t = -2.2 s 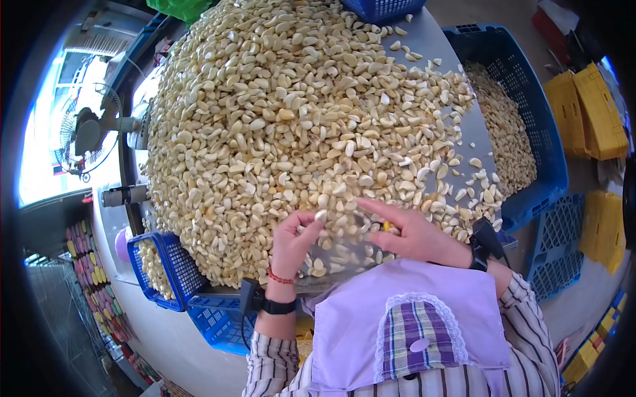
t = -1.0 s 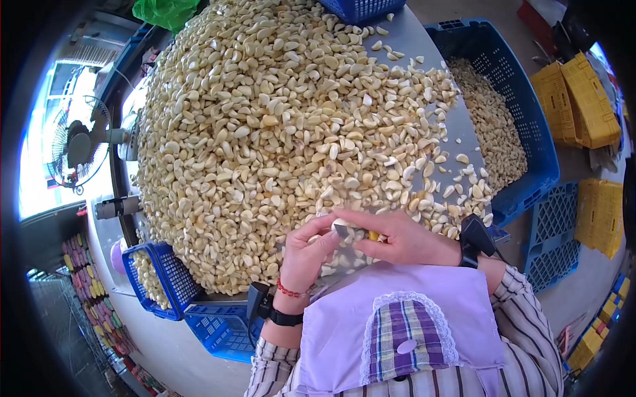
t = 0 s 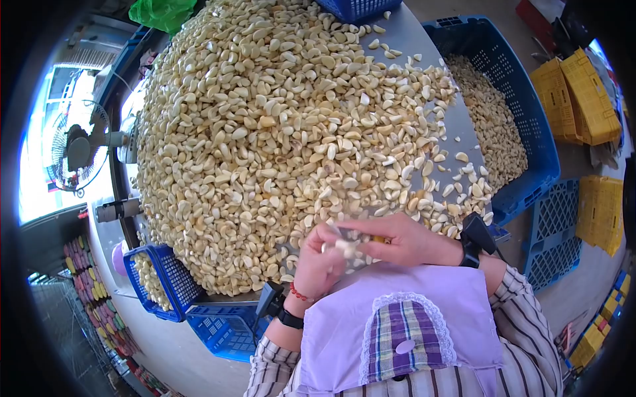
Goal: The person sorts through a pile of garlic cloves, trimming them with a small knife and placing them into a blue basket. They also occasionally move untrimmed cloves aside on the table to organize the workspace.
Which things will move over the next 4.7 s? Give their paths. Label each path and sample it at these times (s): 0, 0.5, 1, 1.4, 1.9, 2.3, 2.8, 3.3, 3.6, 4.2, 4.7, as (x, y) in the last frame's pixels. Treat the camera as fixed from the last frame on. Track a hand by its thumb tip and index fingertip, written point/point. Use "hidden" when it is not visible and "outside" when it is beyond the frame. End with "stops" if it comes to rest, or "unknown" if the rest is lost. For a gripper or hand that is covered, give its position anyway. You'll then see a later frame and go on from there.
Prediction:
small yellow-handled knife: (377, 239) (406, 208) (381, 226) (411, 217) (407, 205) (400, 211) (402, 209) (396, 217) (395, 219) (393, 215) (368, 250)
handful of garlic cloves: (317, 233) (318, 230) (319, 227) (319, 234) (320, 245) (321, 252) (290, 198) (212, 265) hidden hidden hidden
garlic clove: hidden hidden hidden hidden hidden hidden hidden hidden hidden (294, 245) (337, 236)
left hand: (338, 241)/(330, 235) (329, 195)/(324, 194) (334, 221)/(326, 219) (327, 227)/(326, 222) (345, 194)/(349, 199) (313, 245)/(331, 244) (308, 193)/(307, 189) (203, 265)/(206, 251) (131, 266)/(125, 269) (290, 250)/(287, 245) (329, 250)/(318, 252)
right hand: (362, 250)/(341, 219) (389, 200)/(379, 174) (366, 237)/(355, 199) (392, 194)/(377, 172) (391, 207)/(381, 175) (382, 224)/(368, 197) (381, 216)/(370, 188) (379, 214)/(369, 187) (376, 210)/(367, 183) (378, 211)/(370, 185) (355, 266)/(337, 217)

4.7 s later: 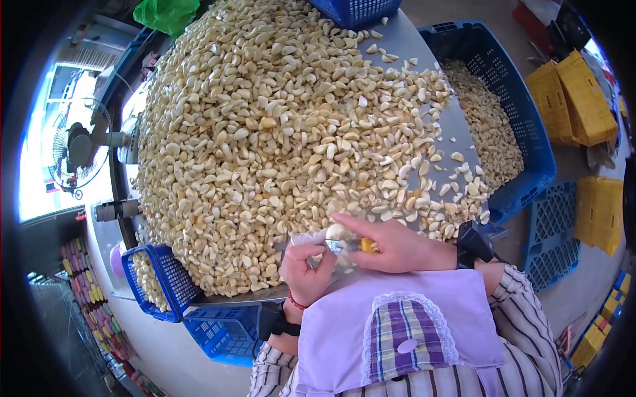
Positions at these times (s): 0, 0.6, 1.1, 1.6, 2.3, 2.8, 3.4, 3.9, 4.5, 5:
small yellow-handled knife: (367, 244) (383, 219) (400, 212) (429, 197) (450, 182) (445, 184) (453, 186) (409, 208) (466, 181) (469, 177)
garlic clove: (336, 232) (322, 218) (292, 257) hidden hidden hidden hidden hidden hidden hidden
left hand: (328, 246)/(317, 248) (319, 225)/(321, 217) (292, 255)/(298, 249) (382, 162)/(394, 148) (365, 204)/(360, 193) (358, 227)/(356, 222) (363, 205)/(362, 202) (369, 203)/(363, 202) (408, 145)/(404, 135) (420, 145)/(414, 138)
right hand: (354, 260)/(336, 212) (367, 229)/(352, 191) (379, 210)/(364, 181) (416, 172)/(406, 146) (447, 146)/(433, 134) (439, 158)/(427, 145) (448, 160)/(435, 143) (395, 219)/(379, 177) (464, 151)/(452, 130) (467, 148)/(456, 131)

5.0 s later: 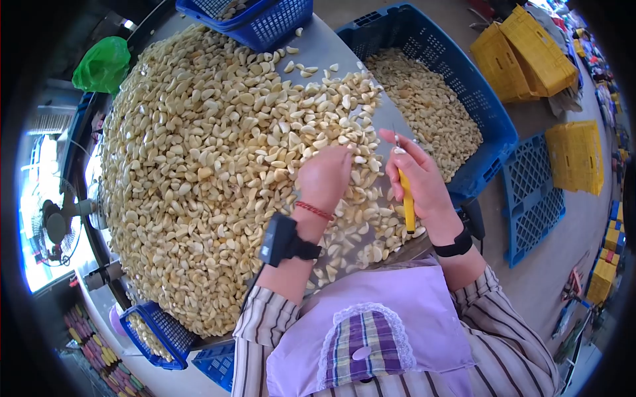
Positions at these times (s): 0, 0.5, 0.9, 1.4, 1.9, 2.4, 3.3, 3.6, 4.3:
small yellow-handled knife: (404, 185) (411, 182) (389, 195) (416, 178) (399, 191) (388, 197) (390, 206) (432, 176) (434, 177)
garlic clove: hidden hidden hidden hidden hidden (319, 196) (323, 230) hidden hidden
left hand: (351, 159)/(344, 153) (351, 154)/(348, 155) (318, 160)/(327, 157) (344, 191)/(342, 179) (325, 198)/(324, 185) (311, 195)/(315, 197) (309, 233)/(317, 229) (358, 179)/(357, 176) (380, 175)/(375, 165)
right hand: (395, 155)/(382, 138) (403, 155)/(390, 138) (377, 174)/(365, 155) (407, 150)/(394, 133) (388, 165)/(375, 150) (372, 189)/(364, 165) (370, 199)/(357, 168) (428, 145)/(416, 121) (432, 145)/(420, 122)

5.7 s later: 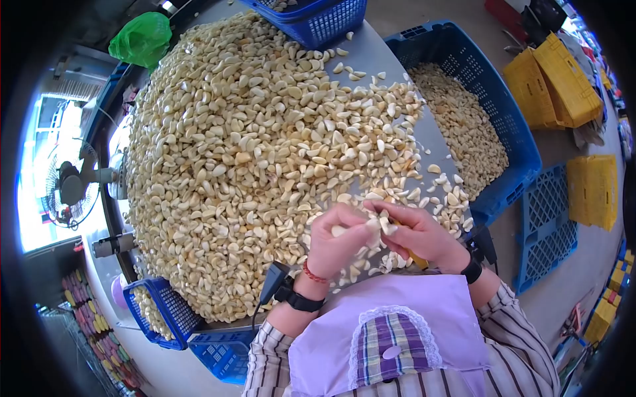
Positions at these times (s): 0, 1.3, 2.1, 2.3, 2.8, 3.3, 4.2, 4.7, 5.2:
small yellow-handled knife: (399, 236) (392, 225) (367, 227) (370, 226) (402, 215) (375, 217) (401, 214) (396, 205) (397, 197)
left hand: (367, 228)/(361, 230) (251, 142)/(240, 150) (331, 220)/(325, 214) (338, 225)/(331, 218) (293, 160)/(284, 155) (326, 201)/(329, 190) (316, 141)/(311, 138) (327, 169)/(324, 165) (311, 138)/(304, 139)
right hand: (388, 232)/(367, 200) (378, 206)/(359, 185) (356, 239)/(344, 192) (359, 238)/(343, 196) (393, 186)/(376, 175) (362, 227)/(352, 188) (388, 193)/(375, 167) (380, 202)/(370, 172) (385, 201)/(377, 172)

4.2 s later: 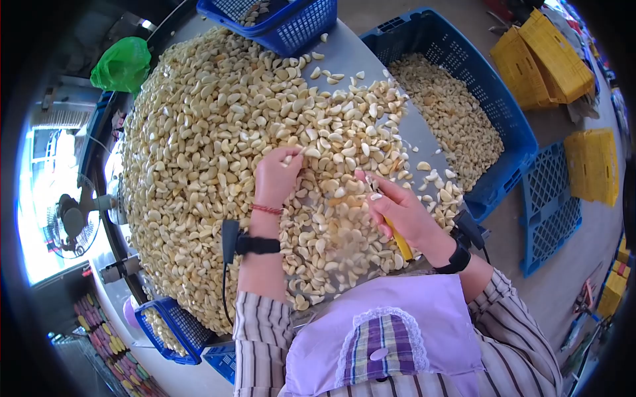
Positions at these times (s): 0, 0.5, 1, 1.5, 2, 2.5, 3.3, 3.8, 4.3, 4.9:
small yellow-handled knife: (389, 220) (382, 212) (383, 204) (372, 221) (388, 214) (369, 216) (382, 204) (388, 203) (388, 211) (368, 256)
garlic clove: hidden hidden (293, 145) (351, 215) hidden hidden hidden hidden hidden hidden
garlic clove: hidden hidden hidden hidden (309, 144) (337, 209) (336, 190) hidden hidden hidden
garlic clove: hidden hidden hidden hidden hidden hidden hidden hidden (293, 153) (335, 235)
left hand: (298, 153)/(294, 150) (311, 181)/(309, 176) (292, 151)/(287, 152) (338, 228)/(328, 221) (307, 151)/(301, 147) (339, 220)/(329, 213) (331, 199)/(327, 202) (243, 125)/(254, 119) (287, 156)/(292, 154) (324, 243)/(327, 233)
right hand: (373, 201)/(358, 175) (365, 211)/(354, 181) (370, 210)/(360, 180) (358, 232)/(340, 198) (372, 205)/(361, 176) (358, 225)/(341, 195) (369, 205)/(356, 178) (376, 195)/(364, 164) (375, 209)/(364, 178) (356, 264)/(336, 220)

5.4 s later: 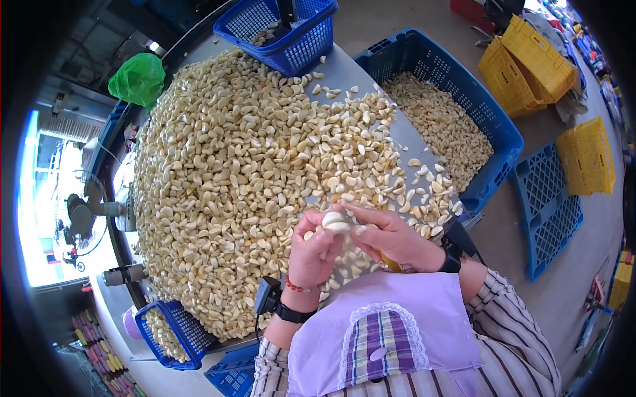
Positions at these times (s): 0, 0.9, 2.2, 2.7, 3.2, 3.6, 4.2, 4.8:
small yellow-handled knife: (370, 240) (366, 231) hidden (376, 221) (363, 220) (330, 224) (349, 222) (345, 219)
garlic clove: hidden hidden hidden hidden hidden (298, 215) (317, 210) (314, 242)
left hand: (323, 229)/(327, 221) (335, 237)/(326, 232) unknown

